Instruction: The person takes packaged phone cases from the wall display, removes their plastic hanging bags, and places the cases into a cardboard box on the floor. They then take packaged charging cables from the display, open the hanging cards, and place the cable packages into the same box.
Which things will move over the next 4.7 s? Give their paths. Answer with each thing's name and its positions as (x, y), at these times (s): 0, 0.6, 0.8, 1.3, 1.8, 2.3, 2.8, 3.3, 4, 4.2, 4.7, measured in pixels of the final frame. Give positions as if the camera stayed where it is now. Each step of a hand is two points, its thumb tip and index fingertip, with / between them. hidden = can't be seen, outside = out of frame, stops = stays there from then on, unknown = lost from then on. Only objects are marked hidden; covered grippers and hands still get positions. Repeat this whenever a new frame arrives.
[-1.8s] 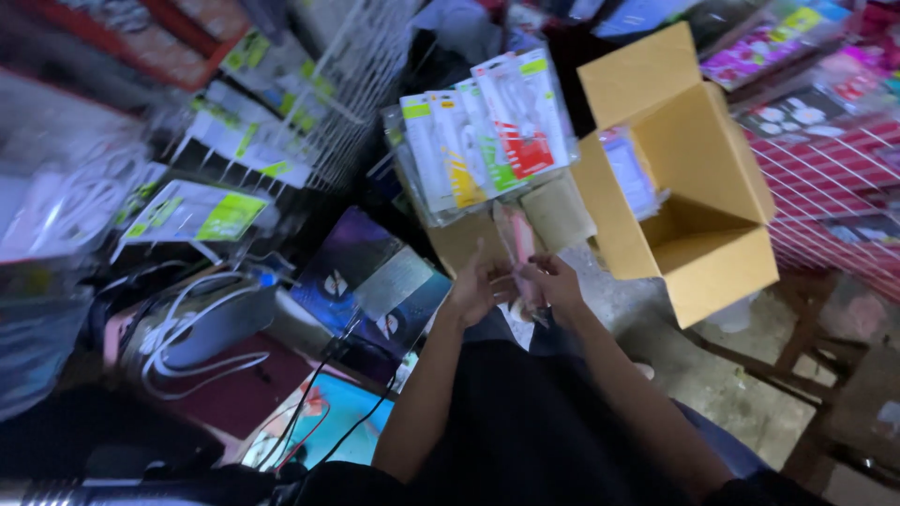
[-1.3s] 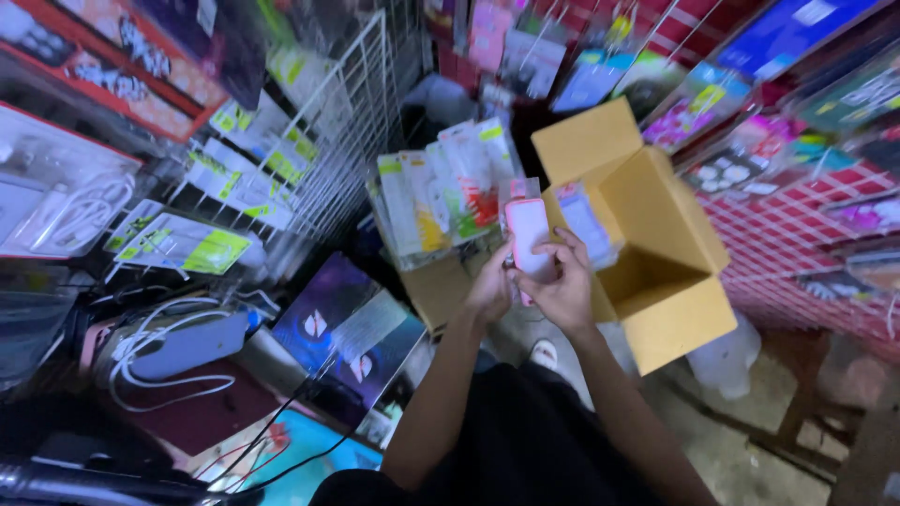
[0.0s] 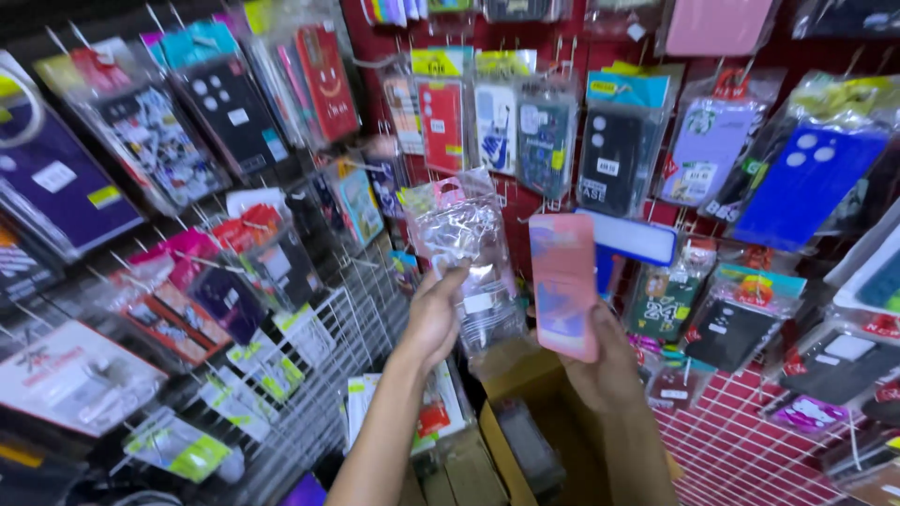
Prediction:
pink phone case: (565, 284) (562, 227) (518, 241) (473, 271) (484, 259) (510, 248) (514, 244) (510, 241) (486, 255) (499, 249) (532, 235)
clear plastic hanging bag: (464, 260) (420, 182) (403, 149) (364, 115) (359, 110) (356, 113) (355, 115) (365, 107) (367, 27) (383, 34) (444, 75)
left hand: (465, 267)/(477, 248) (428, 191)/(435, 159) (413, 161)/(423, 132) (353, 114)/(367, 90) (360, 119)/(373, 90) (370, 133)/(391, 103) (379, 139)/(387, 94) (399, 141)/(409, 95) (445, 147)/(466, 68) (450, 136)/(482, 87) (478, 117)/(503, 76)
right hand: (599, 306)/(564, 283) (620, 260)/(559, 224) (549, 296)/(534, 246) (479, 321)/(485, 284) (489, 310)/(502, 278) (515, 297)/(529, 274) (501, 298)/(526, 276) (500, 301)/(527, 278) (460, 319)/(495, 293) (472, 315)/(510, 293) (510, 299)/(543, 290)

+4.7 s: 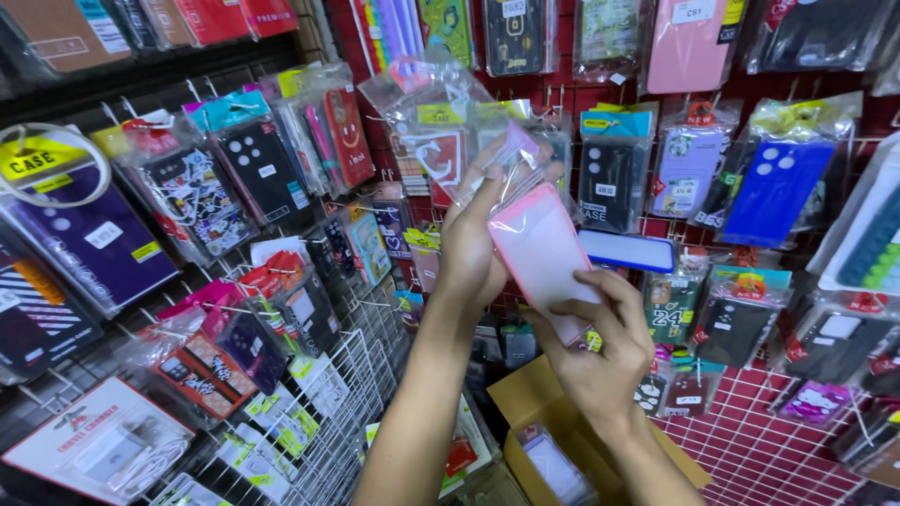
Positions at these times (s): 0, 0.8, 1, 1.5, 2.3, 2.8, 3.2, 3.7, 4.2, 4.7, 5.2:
pink phone case: (546, 260) (545, 264) (547, 258) (560, 232) (551, 241) (536, 263) (533, 282) (560, 260) (555, 248) (555, 254) (551, 257)
clear plastic hanging bag: (461, 141) (510, 114) (518, 114) (523, 120) (546, 184) (531, 235) (532, 277) (561, 256) (555, 243) (556, 249) (552, 253)
left hand: (493, 170)/(507, 137) (516, 186)/(571, 190) (524, 190)/(588, 195) (526, 189)/(596, 185) (547, 223)/(597, 241) (526, 277)/(565, 270) (502, 289)/(535, 298) (542, 338)/(531, 290) (536, 315)/(529, 280) (536, 314)/(535, 294) (533, 316)/(535, 306)
right hand: (534, 316)/(562, 304) (574, 351)/(571, 326) (581, 341)/(573, 316) (592, 325)/(587, 312) (577, 329)/(563, 310) (558, 341)/(574, 303) (538, 351)/(543, 308) (560, 329)/(567, 294) (552, 313)/(560, 283) (551, 316)/(561, 288) (554, 320)/(560, 291)

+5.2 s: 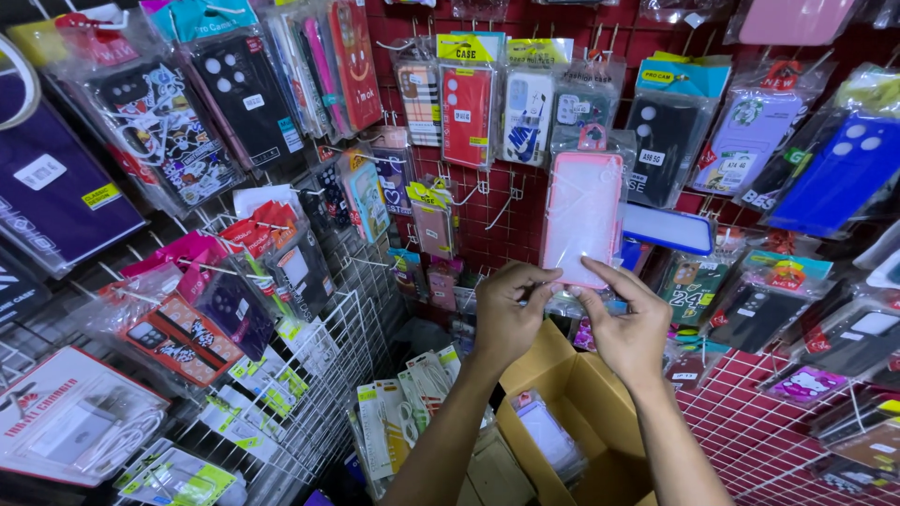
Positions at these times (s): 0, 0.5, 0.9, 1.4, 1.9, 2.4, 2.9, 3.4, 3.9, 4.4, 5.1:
pink phone case: (581, 219) (575, 222) (564, 234) (548, 262) (556, 262) (549, 271) (521, 327) (512, 318) (525, 324) (569, 339) (589, 344)
clear plastic hanging bag: (582, 215) (575, 220) (566, 230) (547, 260) (556, 260) (549, 267) (519, 319) (512, 312) (522, 315) (566, 330) (589, 336)
left hand: (554, 284)/(557, 274) (547, 290)/(555, 276) (538, 301)/(546, 286) (527, 328)/(533, 312) (535, 329)/(546, 301) (528, 335)/(518, 298) (506, 374)/(474, 322) (502, 373)/(506, 356) (513, 375)/(520, 364) (563, 399)/(568, 387) (587, 403)/(584, 394)
right hand: (577, 289)/(587, 258) (578, 290)/(585, 263) (566, 300)/(577, 274) (562, 327)/(563, 301) (559, 328)/(565, 307) (558, 338)/(557, 317) (540, 396)/(536, 376) (543, 399)/(548, 380) (552, 419)/(559, 379) (610, 396)/(610, 391) (619, 395)/(639, 416)

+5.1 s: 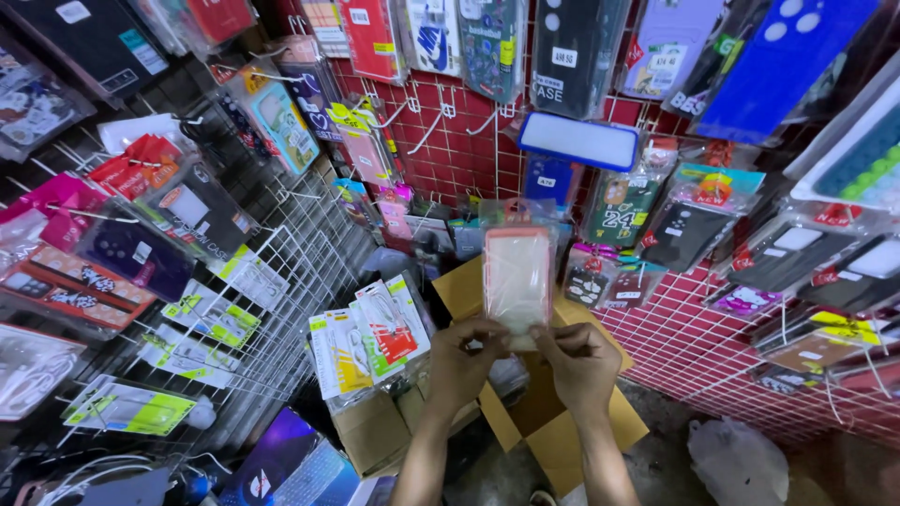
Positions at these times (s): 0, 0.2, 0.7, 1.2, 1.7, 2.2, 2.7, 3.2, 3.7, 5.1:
pink phone case: (516, 281) (511, 280) (481, 275) (455, 272) (438, 266) (428, 265) (423, 274) (464, 293) (494, 330) (482, 370)
clear plastic hanging bag: (516, 273) (511, 273) (482, 265) (458, 262) (441, 257) (430, 256) (426, 266) (466, 286) (493, 325) (480, 366)
left hand: (508, 339)/(505, 331) (500, 337)/(499, 332) (460, 323)/(462, 319) (421, 313)/(428, 310) (405, 307)/(413, 304) (393, 307)/(402, 303) (386, 314)/(395, 307) (430, 329)/(434, 303) (485, 354)/(482, 335) (515, 397)/(495, 384)
right hand: (541, 332)/(558, 352) (535, 330)/(549, 348) (498, 320)/(512, 335) (468, 316)/(486, 329) (449, 309)/(465, 319) (438, 308)/(454, 318) (413, 323)/(438, 294) (468, 335)/(484, 313) (512, 356)/(519, 339) (500, 383)/(508, 372)

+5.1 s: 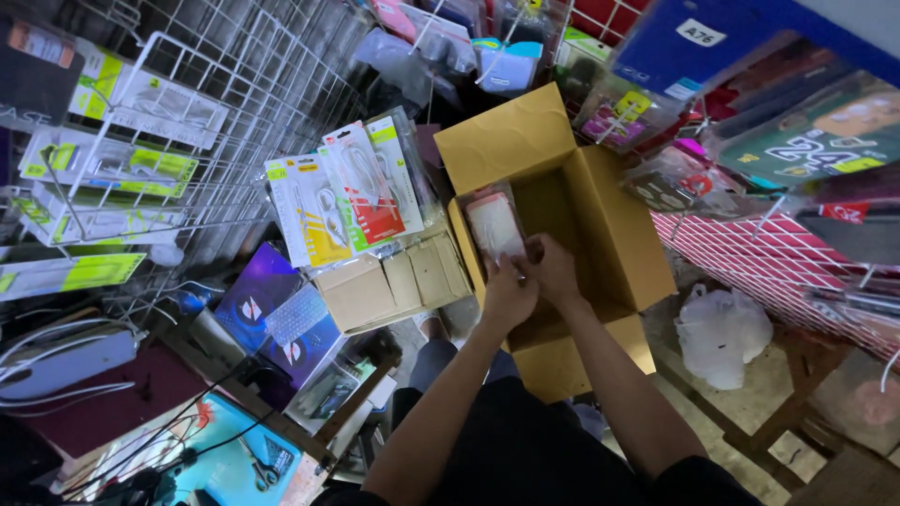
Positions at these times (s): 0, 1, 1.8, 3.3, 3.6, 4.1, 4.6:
pink phone case: (496, 233) (497, 233) (516, 258) stops
clear plastic hanging bag: (495, 228) (495, 229) (514, 257) stops
red and white cable package: (363, 184) (363, 184) (333, 172) (302, 205) (288, 229) (352, 283) (312, 460)
left hand: (531, 279)/(509, 258) (435, 238)/(441, 228) (364, 210)/(359, 196) (360, 205)/(362, 192) (354, 215)/(351, 180) (407, 222)/(415, 173) (380, 289)/(408, 234)
right hand: (516, 258)/(528, 244) (494, 233)/(504, 215) (371, 206)/(386, 183) (354, 226)/(363, 205) (356, 247)/(360, 218) (413, 342)/(378, 286) (486, 425)/(372, 458)

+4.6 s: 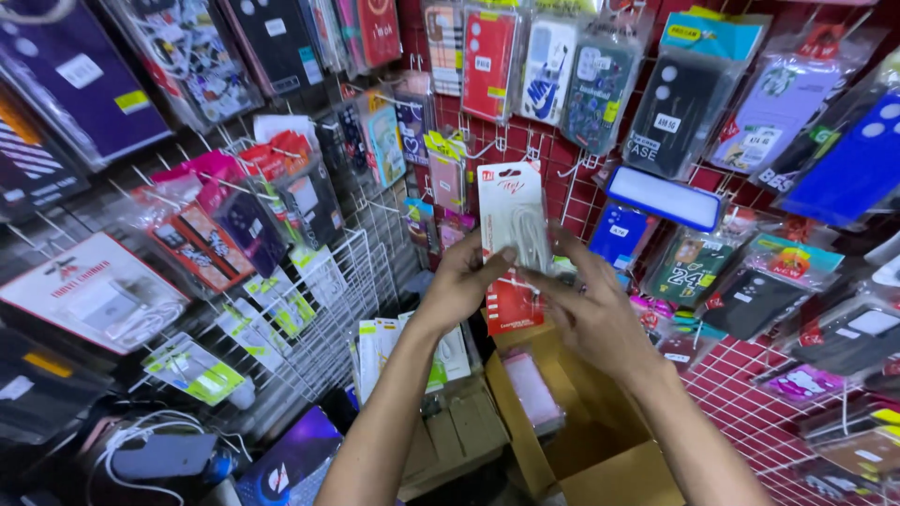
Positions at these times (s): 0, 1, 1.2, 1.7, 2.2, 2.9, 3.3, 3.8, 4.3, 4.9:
red and white cable package: (513, 247) (456, 270) (463, 297) (475, 358) (473, 372) (509, 346) (522, 337) (526, 331) (524, 328) (524, 313)
left hand: (510, 254)/(518, 240) (456, 266)/(469, 252) (461, 289)/(478, 282) (468, 355)/(485, 343) (450, 343)/(501, 349) (467, 317)/(536, 331) (481, 301)/(544, 309) (490, 297)/(546, 314) (489, 291)/(546, 310) (490, 278)/(527, 286)
right hand: (552, 304)/(520, 274) (502, 309)/(501, 270) (514, 293)/(512, 258) (534, 280)/(528, 260) (528, 270)/(527, 243) (560, 253)/(558, 225) (562, 259)/(573, 201) (542, 276)/(537, 238) (534, 289)/(529, 253) (525, 313)/(517, 280)

